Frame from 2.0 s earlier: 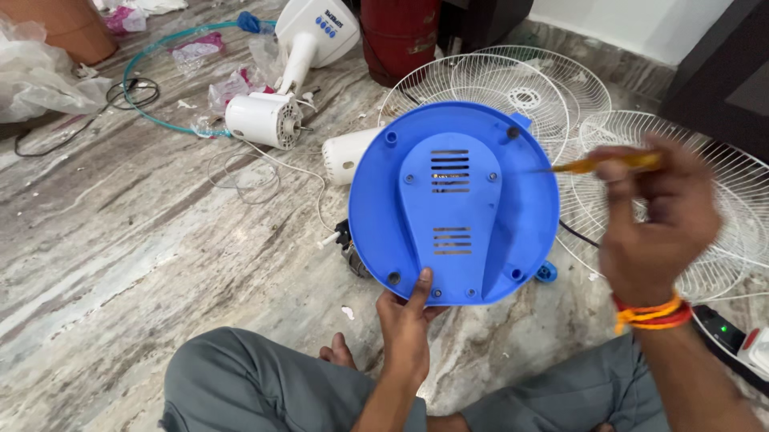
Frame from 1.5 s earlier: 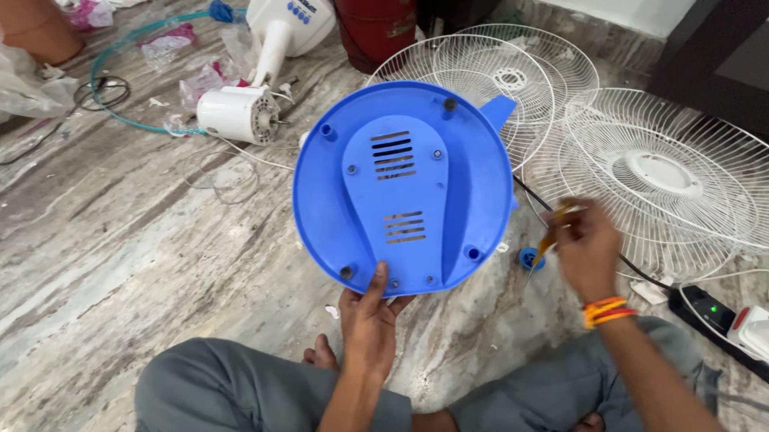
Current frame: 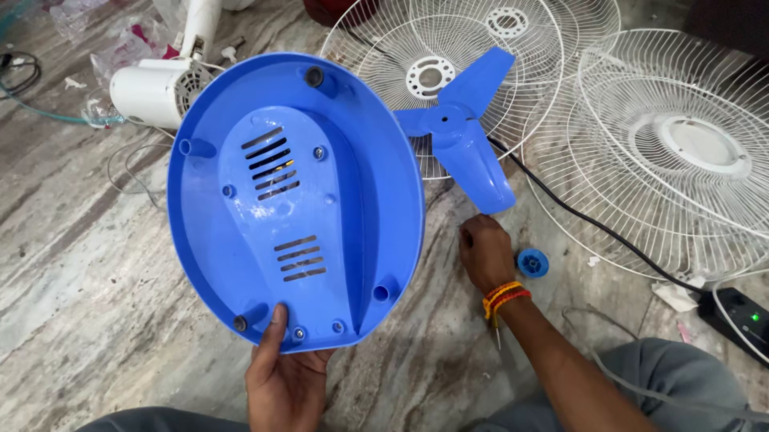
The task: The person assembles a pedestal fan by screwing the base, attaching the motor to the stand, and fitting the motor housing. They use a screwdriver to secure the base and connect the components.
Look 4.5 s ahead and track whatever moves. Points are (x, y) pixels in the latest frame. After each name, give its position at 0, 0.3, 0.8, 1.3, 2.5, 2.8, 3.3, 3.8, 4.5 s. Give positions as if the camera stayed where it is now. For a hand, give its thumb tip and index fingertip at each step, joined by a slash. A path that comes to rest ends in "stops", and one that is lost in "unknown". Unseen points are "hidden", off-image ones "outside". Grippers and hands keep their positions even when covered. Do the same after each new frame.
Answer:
blue round fan base: (296, 202) (294, 202) (304, 202) (324, 214) (338, 225) (350, 222) (354, 219) (357, 221) (342, 221)
small silver screw: hidden hidden (454, 247) (469, 289) (373, 367) (390, 366) (387, 357) (395, 361) (390, 348)
left hand: (276, 313)/(293, 281) (276, 314)/(294, 283) (287, 316)/(303, 286) (309, 334)/(318, 307) (351, 371)/(330, 312) (354, 368)/(335, 313) (358, 364)/(337, 314) (359, 371)/(343, 317) (354, 369)/(328, 311)
right hand: (462, 234)/(464, 232) (462, 234)/(466, 219) (454, 248)/(457, 243) (480, 302)/(481, 280) (386, 380)/(371, 362) (396, 377)/(388, 358) (392, 363)/(389, 345) (399, 369)/(397, 347) (525, 280)/(512, 273)

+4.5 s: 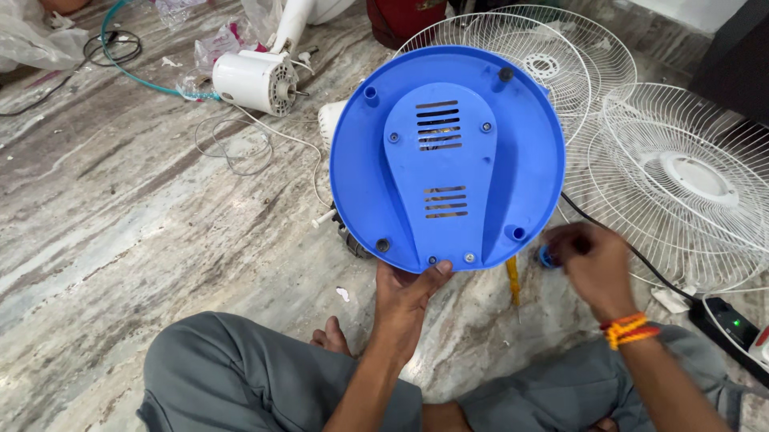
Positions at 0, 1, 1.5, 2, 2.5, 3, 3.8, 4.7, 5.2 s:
blue round fan base: (447, 160) (446, 162) (447, 162) (449, 163) (450, 162) (451, 163) (453, 164) (463, 165) (461, 164)
yellow-handled screwdriver: (514, 286) (625, 228) (520, 262) (514, 262) (509, 260) (504, 262) (498, 265) stops
left hand: (444, 265)/(418, 232) (459, 268)/(431, 231) (461, 269)/(438, 238) (461, 270)/(436, 237) (461, 271)/(437, 239) (462, 272)/(439, 241) (462, 273)/(435, 240) stops
right hand: (559, 241)/(548, 236) (601, 233)/(642, 215) (510, 270)/(543, 225) (504, 270)/(531, 229) (499, 270)/(524, 226) (492, 272)/(509, 227) (495, 265)/(503, 230) (511, 263)/(508, 240) (506, 273)/(509, 251)

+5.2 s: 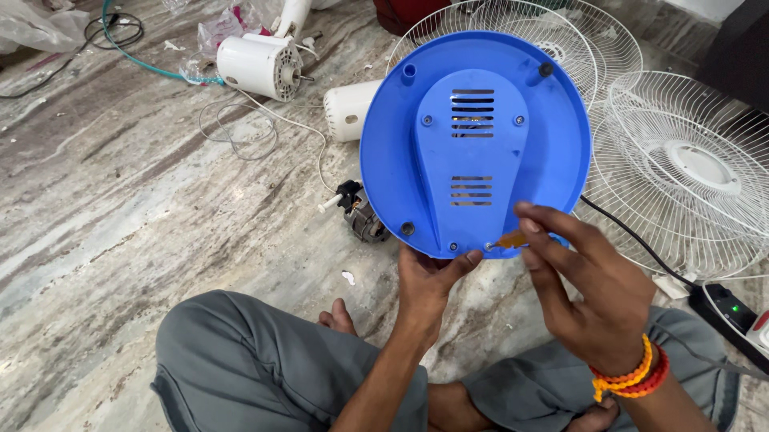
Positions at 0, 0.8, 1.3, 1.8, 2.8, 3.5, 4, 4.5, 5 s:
right hand: (523, 250)/(527, 226) (516, 248)/(530, 231) (510, 253)/(526, 226) (521, 242)/(529, 218) (508, 244)/(534, 229) (516, 248)/(541, 231) (517, 246)/(523, 219) (518, 248)/(546, 224) (513, 246)/(533, 229)

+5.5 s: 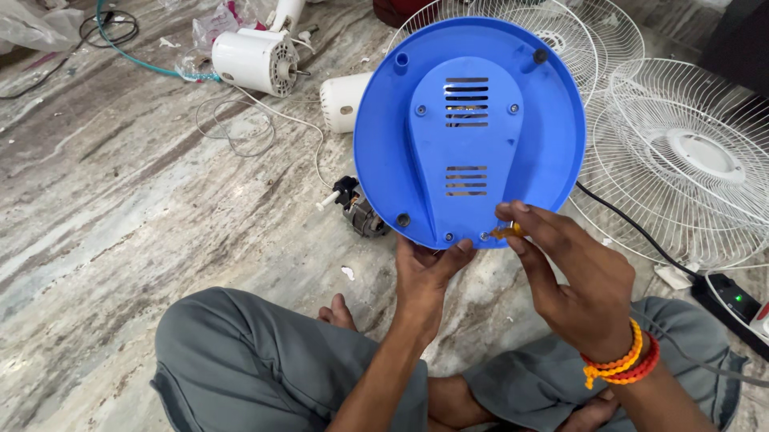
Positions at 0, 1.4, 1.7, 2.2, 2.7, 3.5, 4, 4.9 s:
yellow-handled screwdriver: (506, 232) (522, 233) (521, 232) (509, 239) (512, 235) (510, 237) (513, 233) (510, 227)
right hand: (513, 235)/(515, 200) (536, 241)/(539, 208) (535, 240)/(538, 207) (515, 247)/(510, 215) (507, 242)/(519, 219) (511, 238)/(521, 205) (499, 234)/(532, 218) (504, 234)/(516, 205)

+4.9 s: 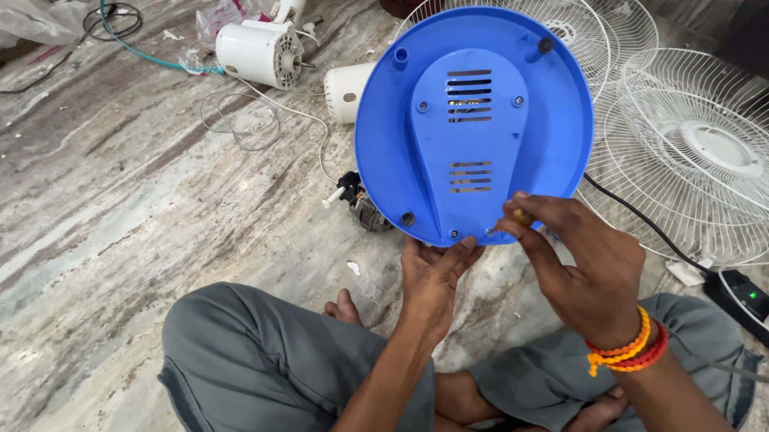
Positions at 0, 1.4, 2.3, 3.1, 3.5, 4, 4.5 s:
blue round fan base: (473, 127) (420, 103) (448, 106) (472, 144) (494, 155) stops
yellow-handled screwdriver: (513, 220) (507, 276) stops
small silver screw: (490, 232) (441, 201) (466, 206) (491, 244) (497, 255) stops
small silver screw: hidden hidden hidden (551, 118) (460, 118) (450, 119) (449, 119)
left hand: (468, 239)/(446, 213) (408, 198)/(403, 185) (408, 199)/(415, 193) (425, 225)/(412, 204) (437, 230)/(418, 203) stops
right hand: (508, 226)/(520, 197) (510, 218)/(514, 210) (499, 193)/(515, 168) (557, 125)/(563, 103) (468, 127)/(465, 110) (459, 125)/(457, 113) (455, 124)/(455, 115)

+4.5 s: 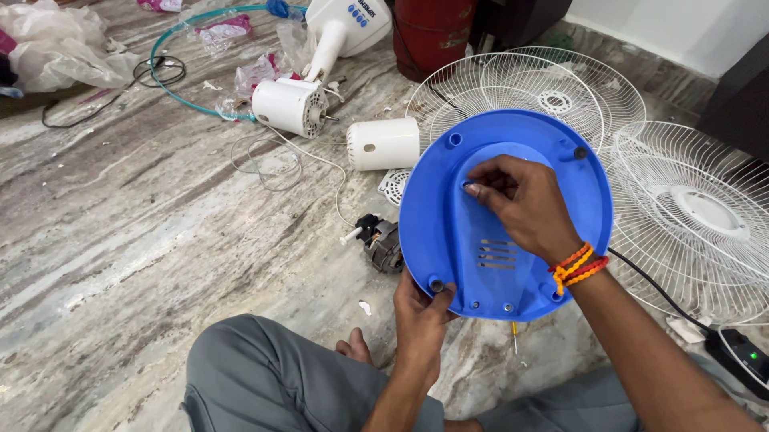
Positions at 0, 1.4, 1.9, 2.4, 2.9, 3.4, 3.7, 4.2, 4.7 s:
yellow-handled screwdriver: (514, 331) (514, 331) (514, 331) (514, 331) (512, 323) (640, 228) (621, 163) (514, 173) (512, 173)
right hand: (470, 190)/(470, 182) (474, 187)/(475, 175) (473, 188)/(474, 180) (648, 172)/(637, 186) (520, 293)/(524, 281) (643, 226)/(656, 237) (626, 168)/(679, 155) (514, 182)/(547, 153) (510, 182)/(542, 154)

